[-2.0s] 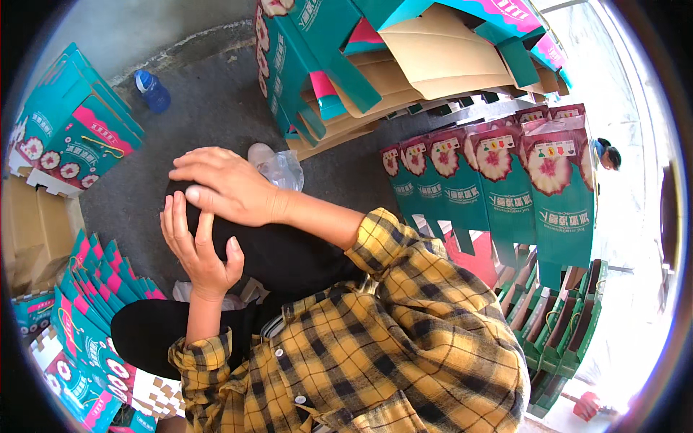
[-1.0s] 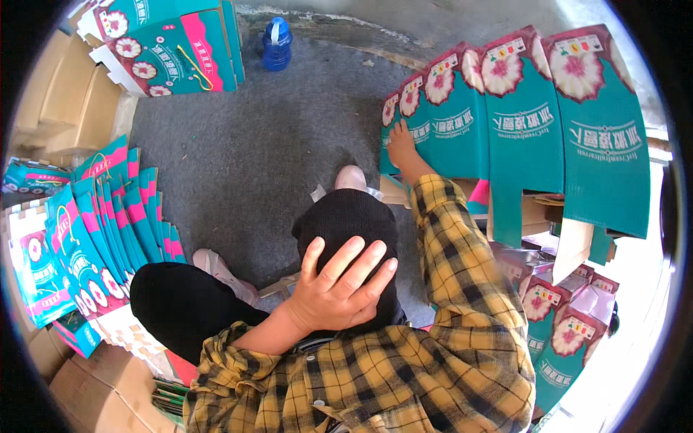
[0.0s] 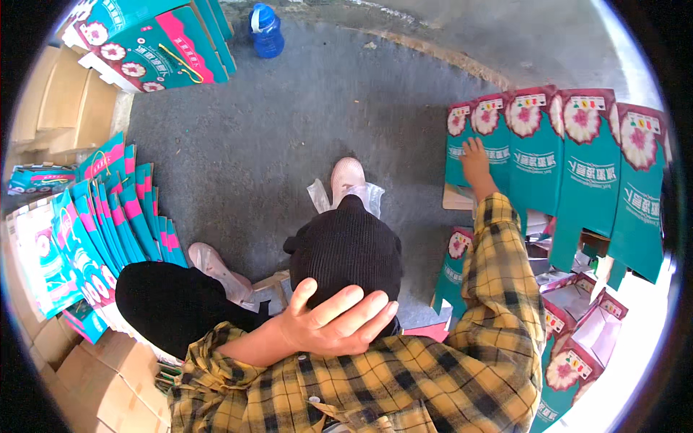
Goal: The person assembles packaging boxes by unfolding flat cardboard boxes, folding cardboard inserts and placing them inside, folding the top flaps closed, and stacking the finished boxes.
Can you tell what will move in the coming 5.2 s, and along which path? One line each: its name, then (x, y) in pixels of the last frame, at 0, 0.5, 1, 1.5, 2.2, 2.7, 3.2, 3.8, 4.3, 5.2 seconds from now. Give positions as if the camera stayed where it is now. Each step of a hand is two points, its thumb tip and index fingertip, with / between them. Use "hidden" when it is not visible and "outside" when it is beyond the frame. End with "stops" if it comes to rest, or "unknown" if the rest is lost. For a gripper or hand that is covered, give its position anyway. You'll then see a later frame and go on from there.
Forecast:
stack of assembled teal boxes: (541, 173) (540, 170) (579, 203) stops
teal and pink cardboard box: (78, 254) (78, 254) (78, 254) (78, 254) (87, 262) (84, 282) (109, 391) (69, 268) (111, 292) (214, 287)
left hand: (372, 324)/(389, 304) (383, 330)/(395, 314) (391, 338)/(408, 317) (271, 366)/(246, 347) (117, 250)/(103, 258) (105, 289)/(96, 287) (145, 404)/(117, 396) unknown
right hand: (462, 158)/(462, 155) (476, 154)/(478, 143) (418, 168)/(414, 162) (319, 235)/(313, 205) (300, 247)/(293, 219) (318, 238)/(311, 212) (158, 338)/(91, 351) (102, 245)/(103, 194) (339, 181)/(311, 128) (194, 284)/(182, 198)

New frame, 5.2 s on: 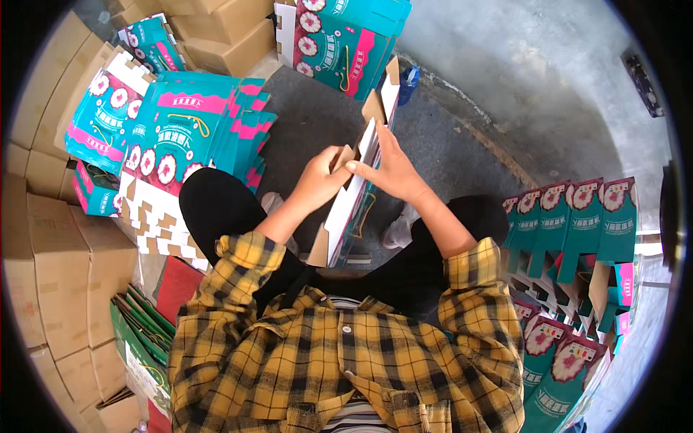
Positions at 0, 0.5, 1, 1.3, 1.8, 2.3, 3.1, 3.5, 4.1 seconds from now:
teal and pink cardboard box: (355, 179) (361, 174) (377, 153) (370, 156) (377, 159) (369, 162) (366, 165) (353, 154) (352, 150)
left hand: (354, 162)/(350, 153) (343, 165)/(343, 155) (321, 194)/(340, 165) (327, 217)/(352, 177) (346, 230)/(360, 185) (342, 255)/(341, 214) (386, 234)/(379, 208) (307, 190)/(305, 175) (333, 188)/(323, 158)
right hand: (351, 164)/(382, 118) (385, 146)/(394, 123) (415, 117)/(417, 108) (407, 109)/(421, 79) (409, 88)/(417, 87) (403, 87)/(405, 104) (392, 100)/(407, 117) (405, 121)/(410, 128) (384, 171)/(378, 135)

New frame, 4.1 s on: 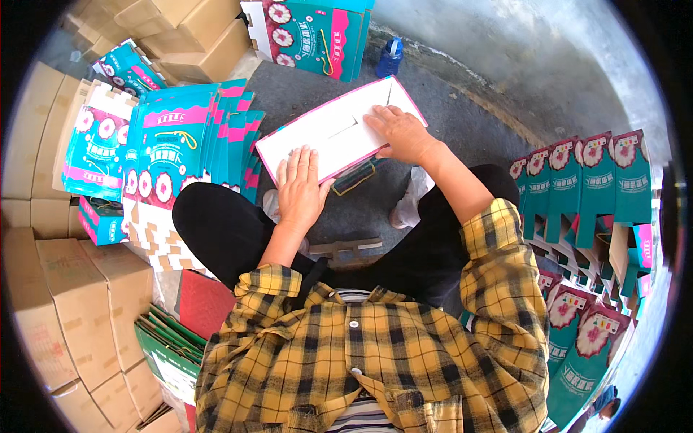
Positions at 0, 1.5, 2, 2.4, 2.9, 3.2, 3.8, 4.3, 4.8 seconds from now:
teal and pink cardboard box: (341, 135) (346, 139) (335, 145) (348, 175) (347, 103) (358, 148) (359, 155) (356, 158) (353, 159)
left hand: (330, 176)/(314, 148) (319, 175)/(307, 148) (249, 158)/(267, 152) (257, 159)/(286, 161) (248, 148)/(260, 133) (256, 160)/(270, 151) (287, 150)/(295, 148) (299, 156)/(298, 157) (281, 158)/(284, 156)
right hand: (382, 151)/(369, 115) (387, 114)/(397, 92) (401, 83)/(401, 99) (406, 105)/(401, 127) (449, 83)/(433, 88) (429, 100)/(416, 101) (409, 131)/(415, 131) (403, 96)/(405, 118) (398, 147)/(395, 114)

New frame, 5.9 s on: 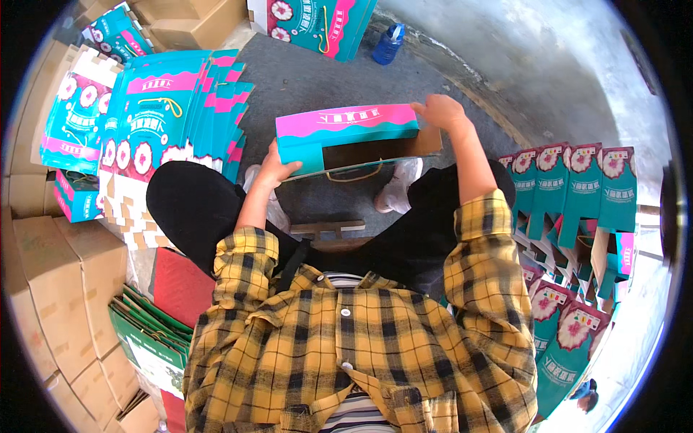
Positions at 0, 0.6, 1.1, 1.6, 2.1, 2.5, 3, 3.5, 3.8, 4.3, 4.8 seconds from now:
teal and pink cardboard box: (352, 141) (356, 140) (368, 140) (407, 108) (462, 130) (472, 141) (495, 165) (488, 178) (484, 179) (483, 163) (486, 152)
left hand: (300, 162)/(288, 131) (265, 137)/(269, 135) (294, 136)/(286, 139) (317, 117)/(318, 116) (364, 147)/(360, 132) (362, 158)/(362, 160) (360, 154)/(364, 160) (374, 105)/(388, 115) (401, 117)/(403, 109) (389, 136)/(392, 115) (395, 139)/(401, 119)
right hand: (410, 112)/(424, 101) (379, 145)/(385, 127) (386, 128)/(406, 113) (429, 91)/(452, 74) (452, 174)/(468, 170) (474, 186)/(468, 190) (456, 197)/(461, 204) (439, 188)/(432, 194) (435, 195)/(427, 199) (436, 174)/(423, 182) (453, 171)/(439, 171)

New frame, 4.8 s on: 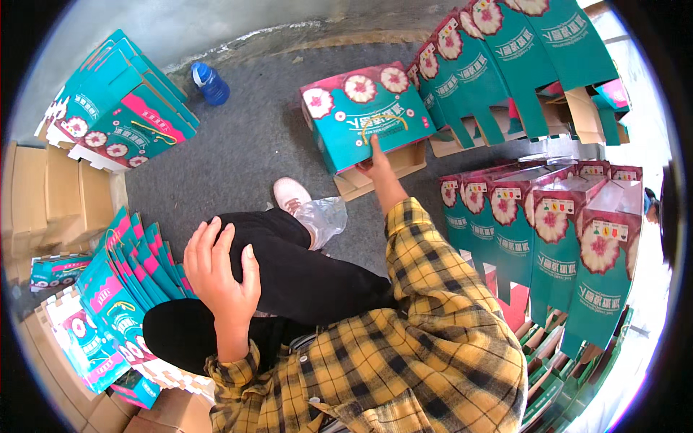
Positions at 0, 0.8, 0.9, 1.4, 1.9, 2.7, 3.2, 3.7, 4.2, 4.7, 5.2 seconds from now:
teal and pink cardboard box: (368, 119) (298, 155) (190, 287) stops
teal and pink cardboard box: (119, 323) (119, 323) (119, 323) (119, 323) (138, 329) (101, 336) (142, 214) (165, 234) (145, 193) (173, 224) (192, 233)
left hand: (242, 245)/(229, 225) (268, 232)/(250, 214) (263, 234)/(243, 220) (155, 352)/(147, 336) (168, 330)/(170, 320) (129, 353)/(131, 344) (97, 301)/(92, 289) (94, 274)/(79, 273) (192, 254)/(135, 227) (145, 252)/(133, 220) (205, 259)/(144, 244)
right hand: (373, 131)/(362, 139) (394, 146)/(388, 153) (355, 190)/(353, 198) (321, 142)/(314, 136) (179, 199)/(173, 187) (207, 190)/(202, 177) (214, 147)/(206, 95) (147, 213)/(149, 197) (122, 161)/(131, 143) (141, 189)/(156, 182) (182, 163)/(189, 170)

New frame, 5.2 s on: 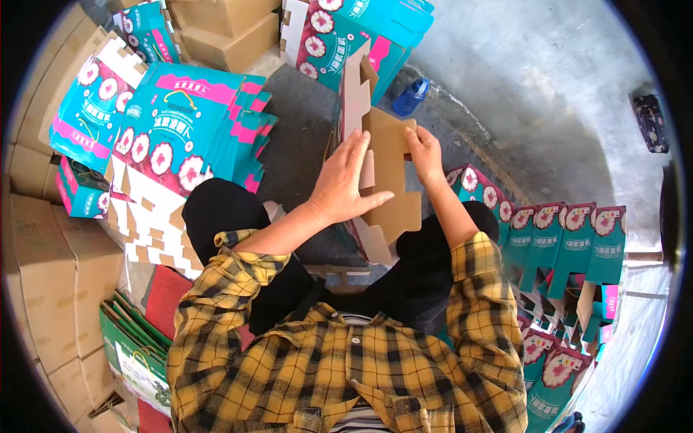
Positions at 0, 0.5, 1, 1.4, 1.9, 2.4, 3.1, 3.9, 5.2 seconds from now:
teal and pink cardboard box: (374, 162) (393, 150) (384, 147) (383, 155) (387, 159) (385, 160) (370, 148) (363, 149) (365, 182)
left hand: (385, 186)/(362, 127) (344, 159)/(352, 123) (347, 180)/(359, 156) (349, 204)/(365, 171) (340, 230)/(348, 193) (380, 220)/(384, 195) (335, 194)/(343, 176) (348, 187)/(342, 158) (286, 151)/(298, 158)
right hand: (408, 125)/(401, 132) (417, 122)/(415, 116) (418, 104)/(421, 94) (434, 96)/(437, 90) (420, 106)/(423, 109) (404, 133)/(406, 130) (421, 117)/(437, 138) (401, 166)/(394, 138) (432, 124)/(419, 136)

